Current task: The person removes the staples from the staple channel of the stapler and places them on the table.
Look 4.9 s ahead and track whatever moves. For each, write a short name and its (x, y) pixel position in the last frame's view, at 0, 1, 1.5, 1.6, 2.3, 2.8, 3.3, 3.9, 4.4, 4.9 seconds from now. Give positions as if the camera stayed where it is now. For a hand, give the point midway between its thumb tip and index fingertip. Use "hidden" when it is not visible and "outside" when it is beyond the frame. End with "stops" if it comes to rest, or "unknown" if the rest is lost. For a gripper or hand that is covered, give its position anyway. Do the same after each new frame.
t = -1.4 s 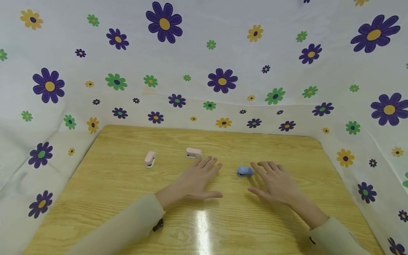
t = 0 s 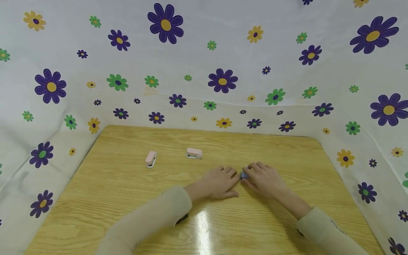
blue mini stapler: (244, 175) (246, 175) (247, 174) (247, 175) (250, 172) (252, 171) stops
left hand: (240, 183) (245, 173) stops
right hand: (243, 173) (245, 174) (247, 173) (246, 173) (253, 165) (257, 161) (258, 158) (252, 167) (251, 171) (250, 173)

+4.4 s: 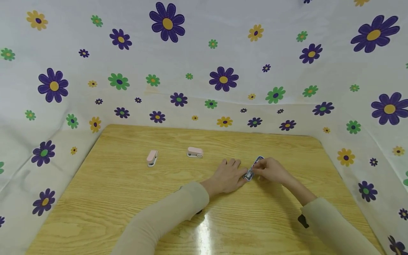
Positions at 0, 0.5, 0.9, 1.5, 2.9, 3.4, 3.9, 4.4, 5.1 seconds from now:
small silver staple strip: hidden hidden hidden (258, 168) (256, 190) (256, 190) hidden hidden hidden
left hand: (246, 175) (246, 174) (246, 173) (246, 173) (226, 168) (197, 153) (192, 148) (192, 151) (196, 156)
right hand: (252, 170) (250, 172) (251, 170) (256, 171) (250, 168) (225, 162) (209, 151) (201, 151) (204, 153)

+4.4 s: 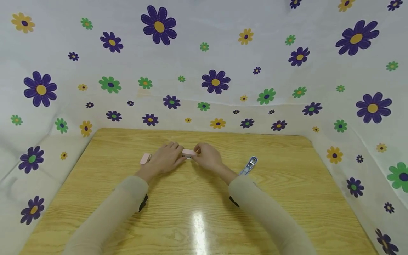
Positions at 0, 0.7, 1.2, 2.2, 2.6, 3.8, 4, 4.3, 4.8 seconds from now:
pink mini stapler: (189, 154) (192, 158) (198, 166) (205, 172) stops
left hand: (186, 154) (189, 159) (196, 168) (201, 174) stops
right hand: (195, 153) (197, 156) (204, 163) (211, 169) (208, 171) (205, 175) (205, 174) (206, 175) (206, 171)

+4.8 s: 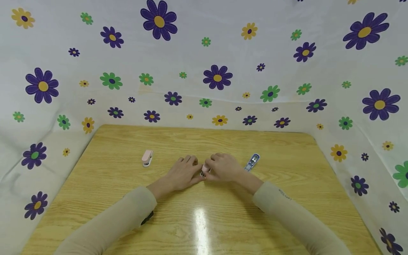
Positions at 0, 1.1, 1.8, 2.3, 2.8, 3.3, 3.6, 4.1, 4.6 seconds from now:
pink mini stapler: (205, 170) (209, 167) (210, 164) (211, 166) (210, 166) (210, 166) (210, 165) stops
right hand: (208, 168) (216, 154) (219, 151) (218, 156) (212, 165) (210, 167) (210, 168) (210, 167) (214, 164)

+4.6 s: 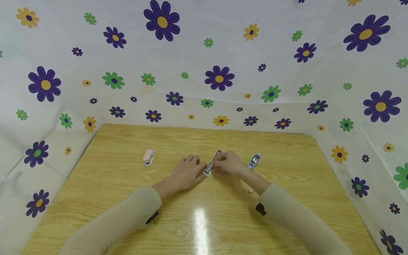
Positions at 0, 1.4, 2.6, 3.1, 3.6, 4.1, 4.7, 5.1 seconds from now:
pink mini stapler: (149, 157) (149, 157) (148, 157) (149, 157) (157, 161) (165, 167) stops
small silver staple strip: (212, 164) (214, 193) stops
left hand: (208, 169) (202, 168) (149, 158) (150, 159) (157, 163) (165, 167) (164, 172) (165, 172)
right hand: (215, 163) (217, 183) (171, 162) (163, 159) (166, 158) (172, 162) (171, 166) (168, 168)

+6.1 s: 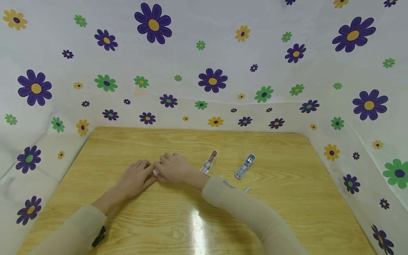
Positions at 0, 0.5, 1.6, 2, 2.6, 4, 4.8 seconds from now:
right hand: (161, 170) (160, 170) (163, 170) (165, 168) (169, 154) (167, 162) (164, 168)

